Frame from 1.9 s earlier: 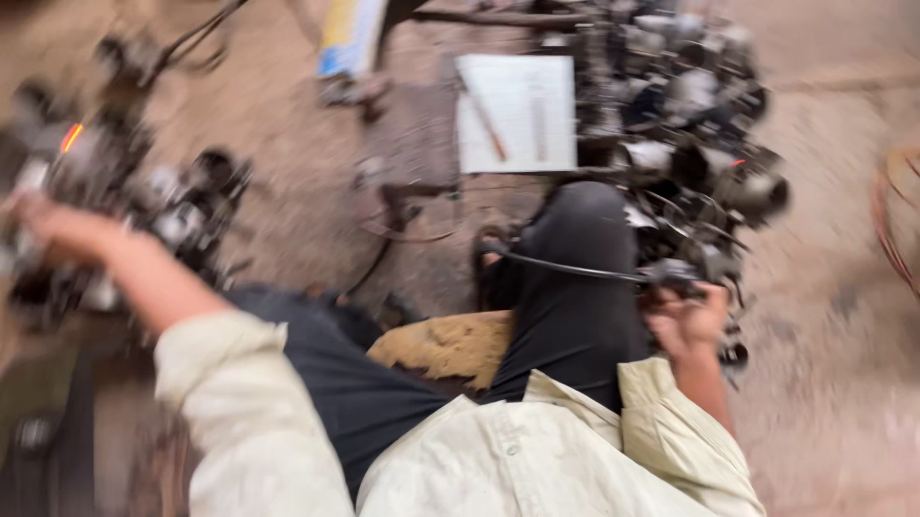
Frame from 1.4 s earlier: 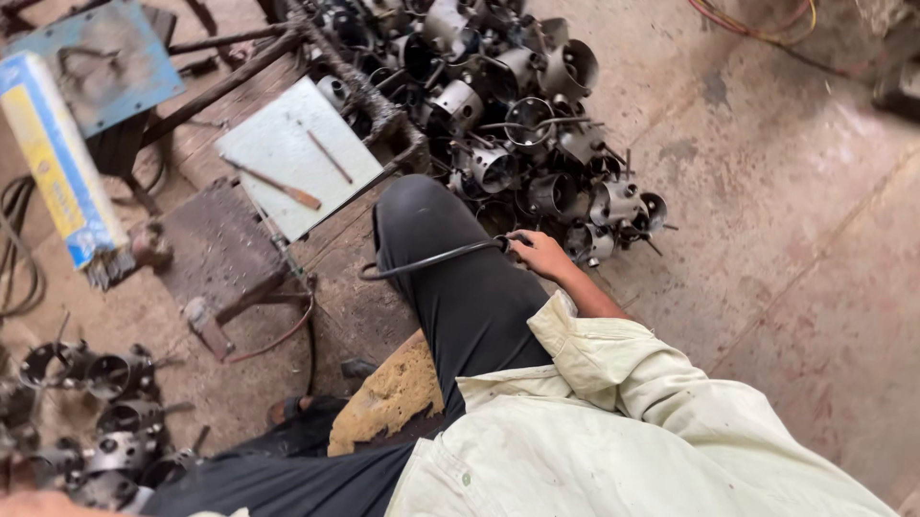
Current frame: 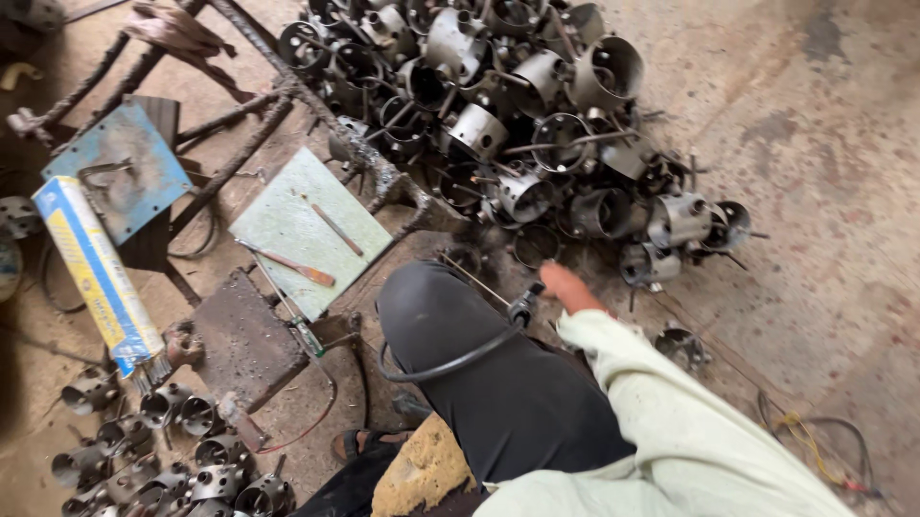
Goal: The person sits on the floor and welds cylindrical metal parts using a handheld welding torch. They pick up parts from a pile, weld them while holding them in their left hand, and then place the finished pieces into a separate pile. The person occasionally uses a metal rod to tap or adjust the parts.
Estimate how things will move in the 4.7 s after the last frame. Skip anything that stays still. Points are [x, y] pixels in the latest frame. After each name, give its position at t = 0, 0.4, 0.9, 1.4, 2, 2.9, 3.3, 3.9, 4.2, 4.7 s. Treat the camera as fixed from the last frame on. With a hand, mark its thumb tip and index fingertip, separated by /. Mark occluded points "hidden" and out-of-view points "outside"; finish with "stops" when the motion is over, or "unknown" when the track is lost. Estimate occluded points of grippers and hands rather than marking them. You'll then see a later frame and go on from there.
perforated steel cylinder with rods: [535, 246] [529, 251] [583, 255] [279, 226] [262, 424] [181, 477] [186, 470] [203, 431] [278, 380] [266, 436]
flat rusty chisel: [287, 264] [287, 264] [287, 264] [287, 264] [287, 264] [287, 264] [287, 264] [284, 260] [234, 275] [240, 366]
right hand: [529, 290]/[533, 278] [532, 290]/[534, 282] [564, 257]/[584, 249] [262, 374]/[260, 358] [230, 381]/[223, 378] [240, 375]/[248, 358] [245, 349]/[250, 349] [275, 275]/[269, 259] [230, 292]/[224, 277] [226, 390]/[211, 375]

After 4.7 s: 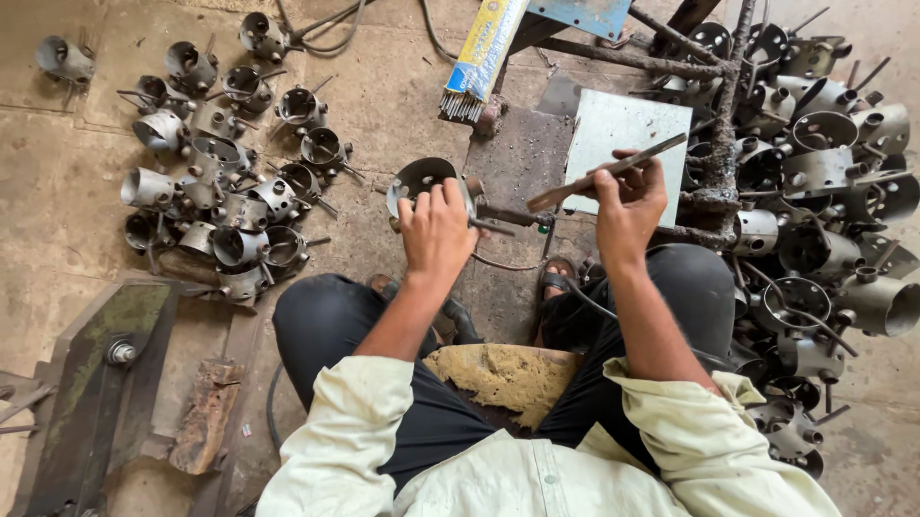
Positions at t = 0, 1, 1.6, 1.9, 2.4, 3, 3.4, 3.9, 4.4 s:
perforated steel cylinder with rods: [430, 197] [440, 190] [438, 190] [440, 195] [449, 205] [440, 179] [441, 188] stops
flat rusty chisel: [607, 172] [521, 181] [539, 179] [572, 165] [605, 150] [563, 160] [529, 186] stops
left hand: [479, 227]/[452, 195] [460, 207]/[459, 179] [456, 206]/[454, 179] [447, 220]/[466, 175] [448, 171]/[454, 176] [399, 174]/[404, 147] [402, 173]/[409, 147] [403, 175]/[411, 148] [415, 173]/[419, 149]
right hand: [603, 173]/[618, 156] [512, 186]/[520, 175] [513, 182]/[512, 182] [553, 161]/[554, 156] [592, 140]/[601, 131] [555, 160]/[571, 145] [516, 187]/[528, 177] [516, 188]/[518, 182] [530, 187]/[528, 179]

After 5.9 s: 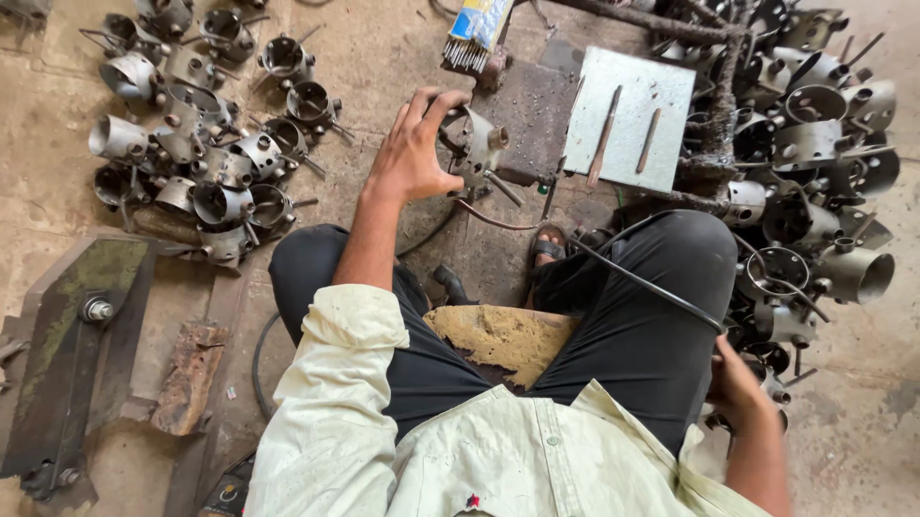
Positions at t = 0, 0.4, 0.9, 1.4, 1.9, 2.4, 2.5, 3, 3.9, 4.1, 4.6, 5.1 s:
welding electrode holder with black cable: hidden hidden [896, 363] [595, 258] [566, 262] [574, 259] [570, 257] [567, 254] [567, 254] [612, 251] [652, 237] [671, 239]
perforated steel cylinder with rods: [467, 144] [452, 144] [440, 144] [452, 143] [452, 142] [450, 140] [450, 141] [455, 138] [457, 139] [453, 139] [448, 135] [485, 140]
left hand: [452, 181]/[462, 100] [449, 181]/[449, 103] [440, 180]/[451, 98] [443, 185]/[427, 91] [442, 187]/[425, 94] [444, 187]/[426, 92] [444, 186]/[429, 93] [447, 187]/[425, 95] [446, 176]/[431, 90] [445, 183]/[429, 91] [463, 169]/[416, 85] [478, 127]/[473, 92]
right hand: [718, 331]/[685, 355] [717, 328]/[693, 330] outside/[913, 327] [554, 285]/[620, 230] [539, 292]/[586, 231] [542, 289]/[589, 234] [543, 288]/[594, 228] [539, 288]/[587, 225] [537, 286]/[585, 222] [567, 270]/[634, 215] [601, 263]/[684, 227] [618, 264]/[700, 229]

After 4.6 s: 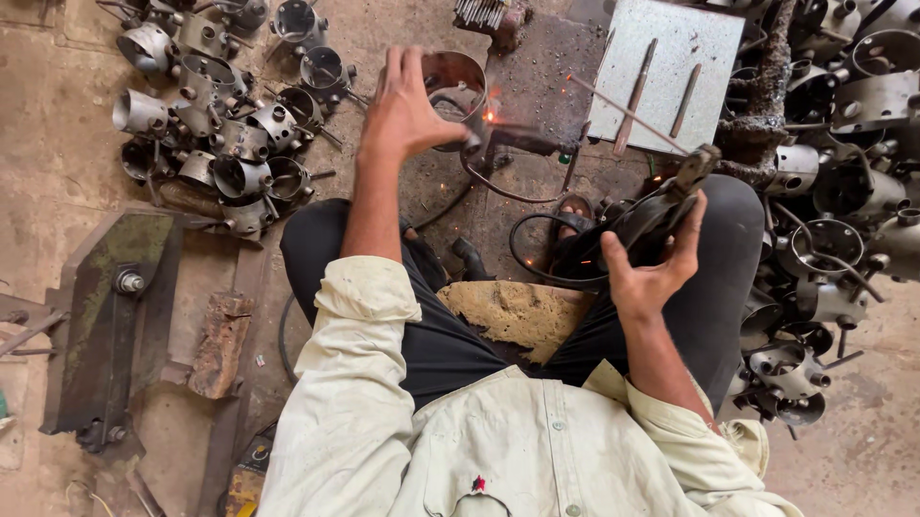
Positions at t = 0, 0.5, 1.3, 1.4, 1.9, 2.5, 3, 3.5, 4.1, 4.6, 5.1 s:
welding electrode holder with black cable: [664, 205] [687, 208] [688, 207] [663, 213] [596, 226] [577, 223] [572, 224] [570, 224] [566, 222] [563, 224] [558, 225]
perforated steel cylinder with rods: [451, 98] [490, 103] [470, 96] [467, 97] [459, 100] stops
left hand: [467, 135]/[418, 44] [483, 88]/[477, 50] [430, 81]/[430, 52] [431, 82]/[428, 50] [456, 106]/[426, 52] [455, 142]/[422, 58] [454, 140]/[420, 57] [452, 140]/[419, 58] [450, 132]/[423, 54] [447, 135]/[426, 57] [454, 135]/[417, 58]
right hand: [609, 233]/[699, 194] [626, 234]/[718, 197] [621, 240]/[712, 204] [601, 247]/[693, 203] [541, 261]/[621, 217] [532, 264]/[599, 218] [530, 264]/[593, 217] [527, 263]/[590, 216] [526, 260]/[584, 217] [527, 258]/[584, 214] [526, 257]/[576, 213]

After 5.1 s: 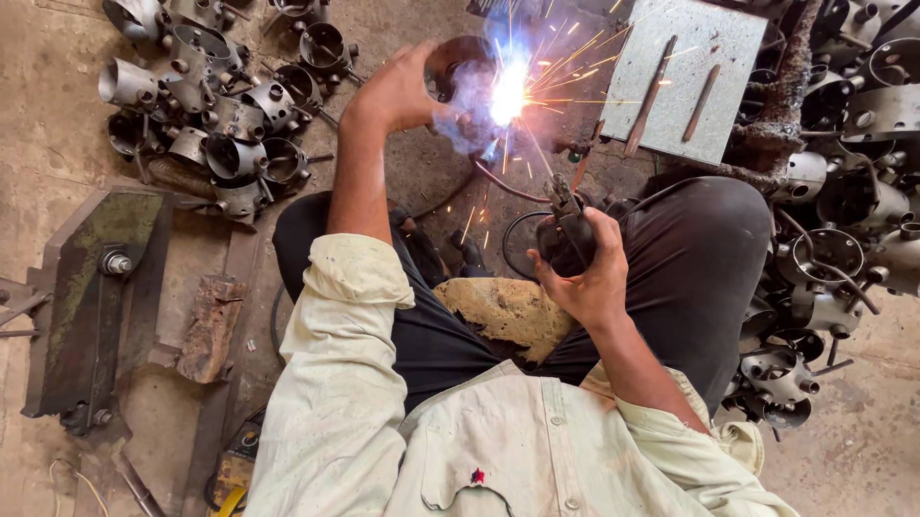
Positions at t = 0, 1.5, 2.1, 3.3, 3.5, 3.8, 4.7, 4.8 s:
welding electrode holder with black cable: [569, 223] [819, 237] [737, 311] [751, 339] [751, 339] [751, 339] hidden hidden
perforated steel cylinder with rods: [464, 86] [238, 81] outside [266, 44] [270, 68] [313, 104] [158, 40] [158, 40]
left hand: [462, 122]/[426, 39] [271, 73]/[199, 43] [319, 22]/outside [440, 91]/[425, 61] [435, 112]/[424, 79] [444, 132]/[436, 100] [452, 119]/[447, 81] [461, 117]/[455, 79]
right hand: [532, 251]/[588, 210] [840, 250]/[814, 222] [756, 313]/[707, 304] [662, 313]/[673, 282] [664, 283]/[660, 259] [656, 269]/[650, 261] [656, 341]/[664, 339] [670, 338]/[681, 336]

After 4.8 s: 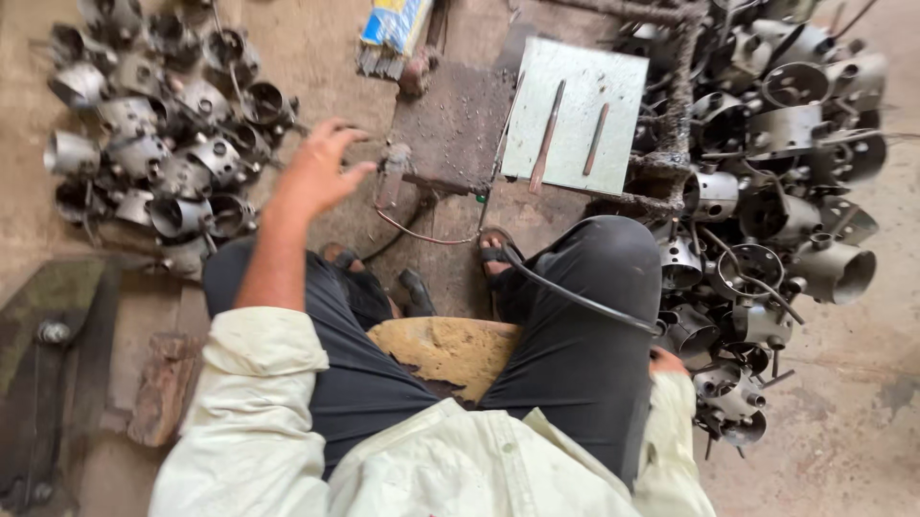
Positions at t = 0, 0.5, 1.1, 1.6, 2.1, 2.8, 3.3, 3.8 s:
perforated steel cylinder with rods: hidden [739, 215] [370, 155] [360, 157] [362, 154] [360, 149] [359, 152] [364, 163]
flat rusty chisel: [546, 136] [546, 136] [546, 136] [553, 104] [485, 156] [594, 94] [466, 152] [605, 86]
left hand: [371, 165]/[363, 132] [382, 197]/[367, 163] [344, 131]/[343, 115] [334, 130]/[343, 115] [332, 123]/[338, 103] [333, 124]/[339, 103] [329, 121]/[337, 103] [336, 152]/[356, 106]
right hand: [647, 348]/[660, 346] [744, 290]/[755, 271] [462, 108]/[462, 87] [527, 97]/[552, 79] [412, 155]/[423, 141] [537, 85]/[549, 82] [429, 144]/[439, 138] [554, 75]/[567, 75]

